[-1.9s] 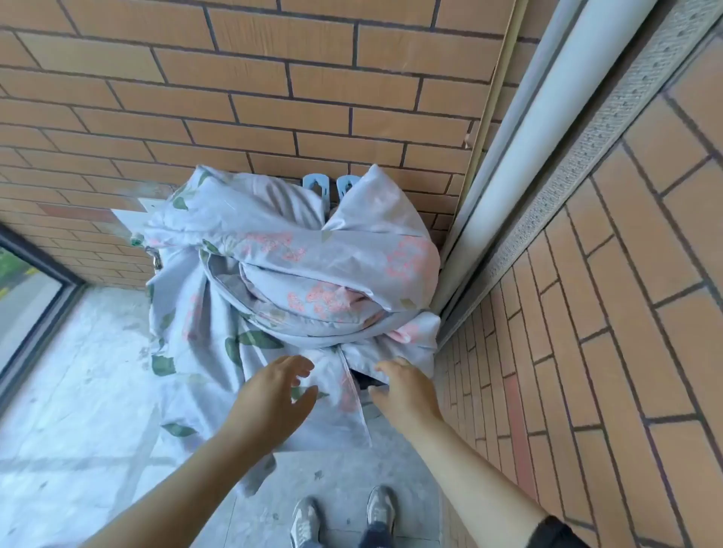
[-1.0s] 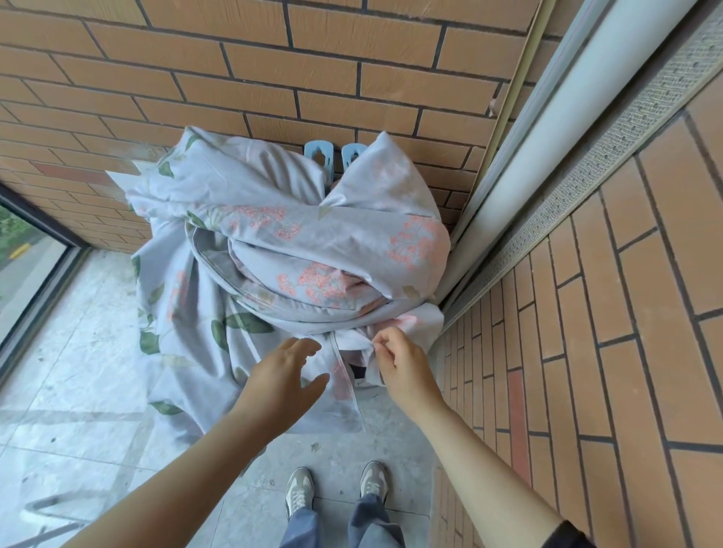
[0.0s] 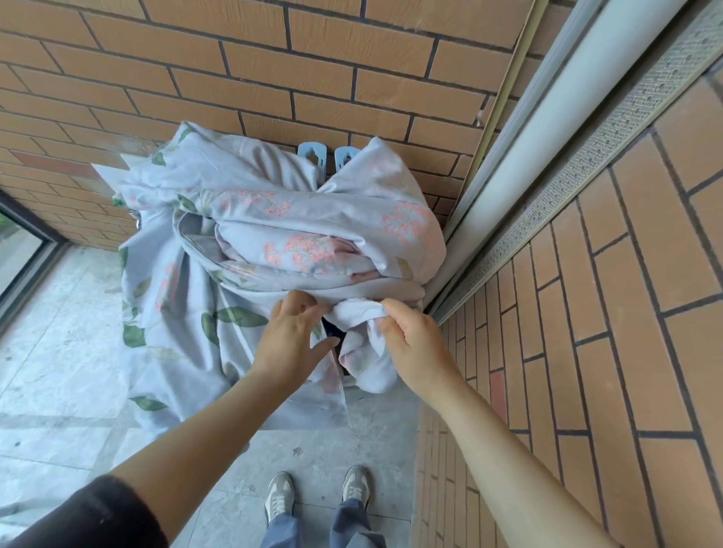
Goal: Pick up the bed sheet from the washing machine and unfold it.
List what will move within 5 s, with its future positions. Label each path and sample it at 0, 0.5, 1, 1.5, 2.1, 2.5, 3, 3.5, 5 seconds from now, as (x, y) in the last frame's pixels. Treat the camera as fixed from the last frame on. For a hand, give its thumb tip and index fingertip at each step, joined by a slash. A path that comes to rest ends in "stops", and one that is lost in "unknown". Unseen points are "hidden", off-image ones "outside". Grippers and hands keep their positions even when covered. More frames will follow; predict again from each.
pale blue floral bed sheet: (277, 269) (291, 288) (309, 381) outside outside outside hidden hidden hidden
left hand: (336, 341)/(327, 309) (320, 282)/(329, 299) (139, 222)/(160, 290) unknown
right hand: (380, 316)/(387, 330) (449, 259)/(440, 283) (637, 76)/(554, 127) unknown

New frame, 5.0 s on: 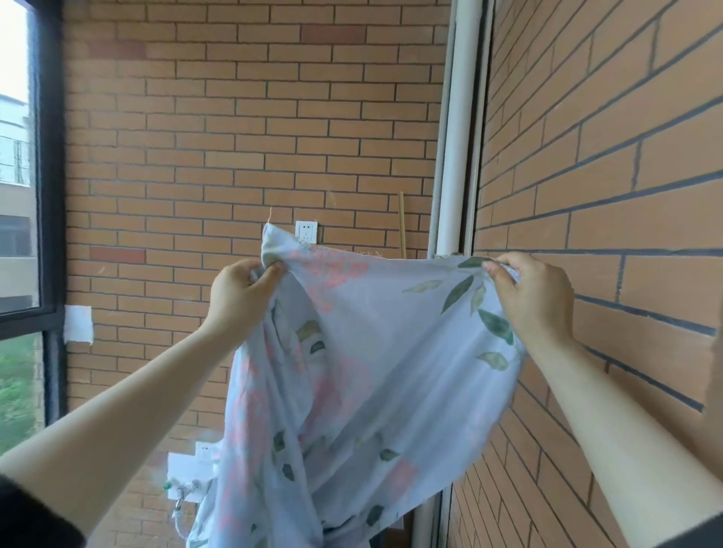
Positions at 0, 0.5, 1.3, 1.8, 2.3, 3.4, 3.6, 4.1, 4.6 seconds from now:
pale blue floral bed sheet: (356, 390) (360, 290) (344, 348) (329, 424) (316, 467) (352, 456) (349, 466) (317, 435) (327, 335)
left hand: (277, 259)/(260, 286) (270, 104)/(243, 156) (213, 165)/(191, 220) (219, 252)/(224, 264) (274, 297)/(282, 306) (359, 350)/(318, 329) (336, 371)/(320, 381) (258, 309)/(216, 326) (203, 105)/(203, 164)
right hand: (491, 259)/(493, 268) (527, 116)/(524, 133) (503, 177)/(517, 206) (473, 287)/(496, 306) (335, 372)/(340, 323) (377, 236)/(416, 265) (365, 234)/(403, 258) (412, 263)/(442, 294) (478, 160)/(498, 202)

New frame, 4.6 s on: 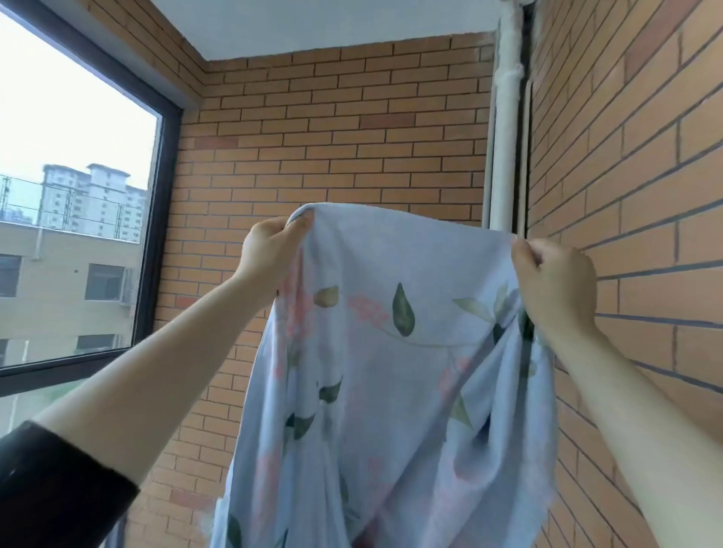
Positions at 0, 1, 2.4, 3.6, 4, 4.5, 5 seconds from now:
pale blue floral bed sheet: (395, 384) (381, 476) (383, 457) (384, 500) (384, 453) (374, 455) (377, 481)
left hand: (313, 210)/(305, 247) (387, 346)/(376, 361) (317, 342)/(303, 348) (301, 421)/(292, 438) (302, 315)/(303, 326) (280, 328)/(250, 354) (304, 322)/(279, 348)
right hand: (521, 242)/(541, 277) (385, 375)/(382, 340) (543, 316)/(547, 342) (440, 342)/(442, 363) (488, 326)/(514, 357) (495, 299)/(511, 331) (459, 365)/(471, 345)

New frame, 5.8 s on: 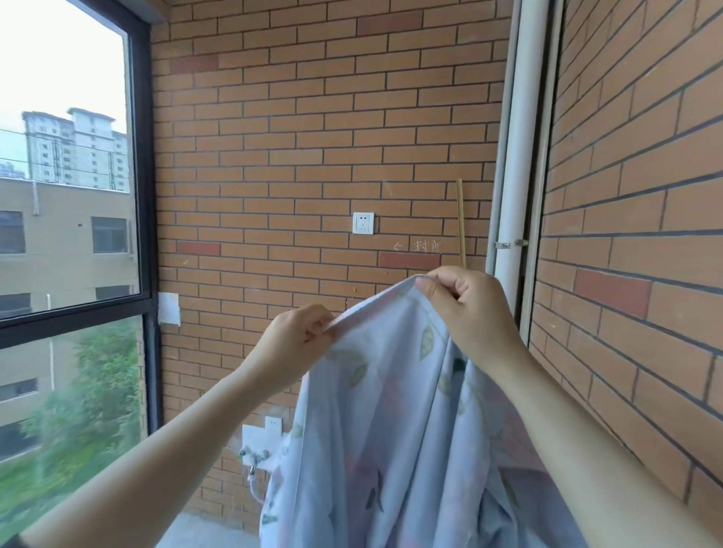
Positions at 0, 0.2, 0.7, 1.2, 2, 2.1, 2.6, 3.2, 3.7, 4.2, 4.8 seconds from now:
pale blue floral bed sheet: (395, 435) (417, 425) (398, 398) (400, 417) (402, 452) (403, 454) (415, 445) (399, 421) (409, 440) (413, 455) (391, 448)
left hand: (330, 330)/(327, 338) (319, 341)/(311, 344) (287, 217)/(288, 225) (301, 260)/(299, 275) (361, 317)/(354, 332) (356, 326)/(342, 345) (304, 350)/(288, 379) (313, 272)/(286, 298) (350, 300)/(332, 329) (359, 363)/(350, 368) (322, 312)/(300, 336)
right hand: (421, 277)/(426, 304) (458, 262)/(458, 285) (510, 253)/(536, 288) (500, 276)/(507, 293) (415, 315)/(441, 348) (416, 302)/(443, 333) (463, 282)/(469, 315) (496, 280)/(510, 316) (465, 312)/(478, 282) (426, 297)/(445, 323) (491, 287)/(509, 318)

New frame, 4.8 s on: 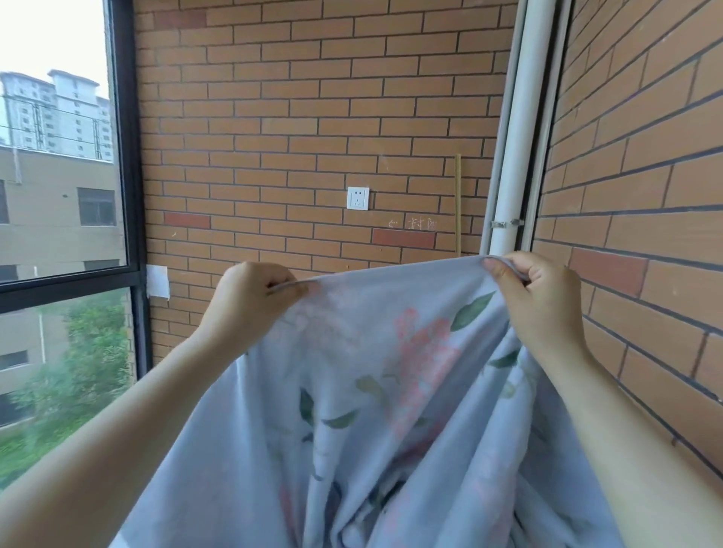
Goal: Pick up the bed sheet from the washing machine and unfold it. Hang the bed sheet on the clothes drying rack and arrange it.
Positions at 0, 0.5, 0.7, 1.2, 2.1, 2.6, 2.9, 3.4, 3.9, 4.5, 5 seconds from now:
pale blue floral bed sheet: (378, 418) (409, 426) (390, 436) (387, 415) (403, 346) (212, 395) outside hidden hidden hidden outside
left hand: (311, 281)/(287, 304) (318, 281)/(305, 315) (355, 279)/(330, 313) (342, 286)/(320, 309) (293, 182)/(299, 201) outside unknown
right hand: (488, 258)/(505, 290) (496, 303)/(511, 281) (412, 338)/(421, 289) (455, 265)/(461, 295) (566, 171)/(575, 217) (405, 93)/(408, 157) (138, 101)/(140, 182) outside outside outside outside

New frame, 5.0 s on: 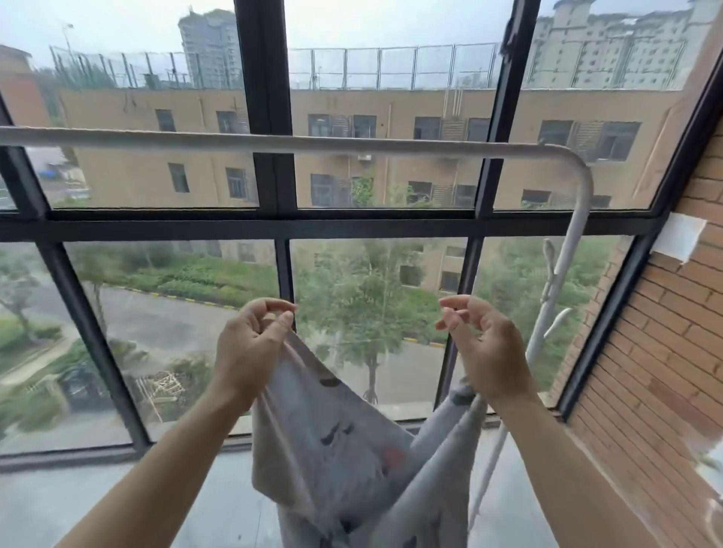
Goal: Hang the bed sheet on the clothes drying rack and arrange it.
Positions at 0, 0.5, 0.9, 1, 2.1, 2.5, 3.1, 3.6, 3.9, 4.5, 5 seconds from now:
pale blue floral bed sheet: (367, 469) (338, 469) (356, 439) (353, 427) (412, 384) (441, 366) (364, 265) (334, 257) (337, 275) (332, 277) (331, 270)
left hand: (289, 311)/(297, 311) (366, 350)/(371, 344) (403, 348)/(404, 355) (392, 327)/(392, 335) (423, 320)/(409, 326) (422, 328)/(405, 352) (314, 99)/(312, 114) (299, 144)/(292, 147) (316, 160)/(291, 171) (289, 140)/(263, 177) (290, 121)/(276, 142)
right hand: (448, 309)/(440, 303) (411, 292)/(391, 293) (415, 237)/(407, 243) (410, 258)/(423, 248) (476, 235)/(452, 242) (561, 176)/(532, 175) (544, 140)/(549, 182) (531, 97)/(532, 147) (575, 115)/(563, 167) (597, 125)/(571, 179) (586, 150)/(522, 178)

